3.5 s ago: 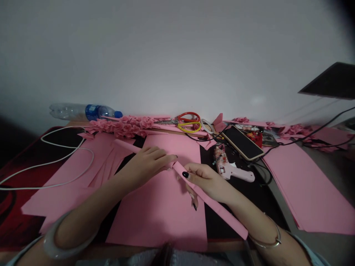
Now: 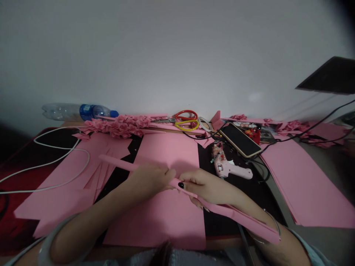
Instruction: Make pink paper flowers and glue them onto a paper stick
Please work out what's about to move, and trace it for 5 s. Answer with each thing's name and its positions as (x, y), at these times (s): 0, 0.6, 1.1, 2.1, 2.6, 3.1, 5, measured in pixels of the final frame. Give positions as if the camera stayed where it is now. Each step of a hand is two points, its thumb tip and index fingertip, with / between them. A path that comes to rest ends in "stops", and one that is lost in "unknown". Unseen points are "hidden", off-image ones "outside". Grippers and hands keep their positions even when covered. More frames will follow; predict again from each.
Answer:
rolled pink paper tube: (186, 189) (185, 187) (179, 175) (178, 180) (176, 183) (171, 181) (164, 174)
right hand: (183, 185)/(186, 194) (180, 181)/(183, 191) (178, 174)/(179, 183) (175, 178)/(174, 188) (172, 183)/(168, 194) (172, 183)/(168, 195) (175, 183)/(173, 193)

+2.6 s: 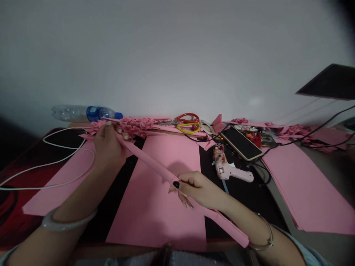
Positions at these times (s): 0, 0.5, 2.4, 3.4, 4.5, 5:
rolled pink paper tube: (177, 183) (172, 182) (166, 174) (168, 147) (214, 151) (212, 152)
left hand: (114, 123)/(117, 126) (112, 125)/(115, 129) (113, 125)/(116, 130) (107, 125)/(109, 132) (147, 139)/(153, 135) (146, 138)/(155, 136)
right hand: (174, 183)/(170, 194) (174, 184)/(170, 196) (176, 184)/(175, 193) (230, 162)/(194, 150) (210, 145)/(206, 151) (203, 151)/(199, 156)

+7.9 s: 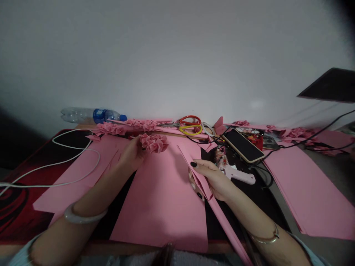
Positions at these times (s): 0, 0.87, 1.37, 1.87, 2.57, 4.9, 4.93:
rolled pink paper tube: (211, 199) (211, 203) (210, 206) (210, 209) (212, 215) (211, 203) (211, 203)
stick with pink paper flowers: hidden (159, 146) (158, 148) (158, 152) (163, 157) (147, 138) (148, 138)
right hand: (191, 163)/(191, 175) (186, 173)/(184, 179) (185, 175)/(184, 184) (183, 180)/(183, 188) (181, 179)/(184, 190) (182, 176)/(179, 184) (183, 174)/(179, 183)

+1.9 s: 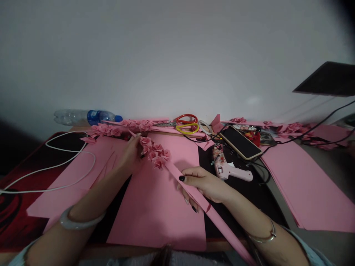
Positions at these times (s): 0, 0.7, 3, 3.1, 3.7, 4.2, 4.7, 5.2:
rolled pink paper tube: (207, 208) (209, 214) (208, 202) (208, 201) (203, 197) (166, 181) (158, 188) (157, 188)
stick with pink paper flowers: (155, 152) (160, 157) (143, 139) (144, 138) (150, 131) (126, 115) (132, 107) (129, 104)
left hand: (146, 136)/(143, 139) (151, 141)/(151, 143) (129, 129)/(137, 133) (128, 128)/(138, 132) (171, 152)/(172, 154) (137, 130)/(147, 128) (139, 132)/(151, 128) (138, 131)/(147, 130)
right hand: (180, 179)/(180, 188) (177, 179)/(181, 190) (179, 176)/(176, 183) (179, 174)/(177, 182) (180, 180)/(181, 180) (183, 173)/(174, 180) (183, 171)/(174, 183) (176, 191)/(172, 195)

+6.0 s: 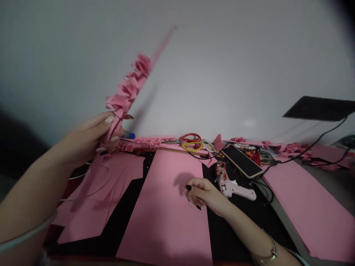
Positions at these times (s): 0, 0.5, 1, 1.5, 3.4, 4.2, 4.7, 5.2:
rolled pink paper tube: (89, 177) (53, 184) (84, 165) (87, 163) (101, 159) stops
stick with pink paper flowers: (131, 83) (151, 152) (144, 158) (149, 153) (153, 155) stops
narrow pink paper sheet: (95, 208) (95, 208) (95, 208) (95, 208) hidden hidden (179, 176) (182, 191)
left hand: (116, 119)/(125, 127) (132, 161)/(138, 152) (129, 160)/(134, 159) (135, 156)/(139, 153) unknown
right hand: (186, 186)/(185, 195) (187, 185)/(186, 193) (186, 186)/(186, 194) (184, 191)/(185, 198) (184, 198)/(181, 205) (184, 197)/(182, 203) (195, 172)/(195, 181) (191, 174)/(193, 180)

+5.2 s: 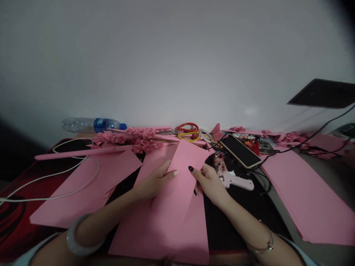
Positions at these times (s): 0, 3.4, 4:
narrow pink paper sheet: (177, 185) (185, 197) (185, 203)
left hand: (180, 170)/(185, 164) (166, 173)/(166, 178) (166, 177)/(171, 172)
right hand: (188, 167)/(190, 172) (191, 171)/(180, 167) (187, 182)/(171, 172)

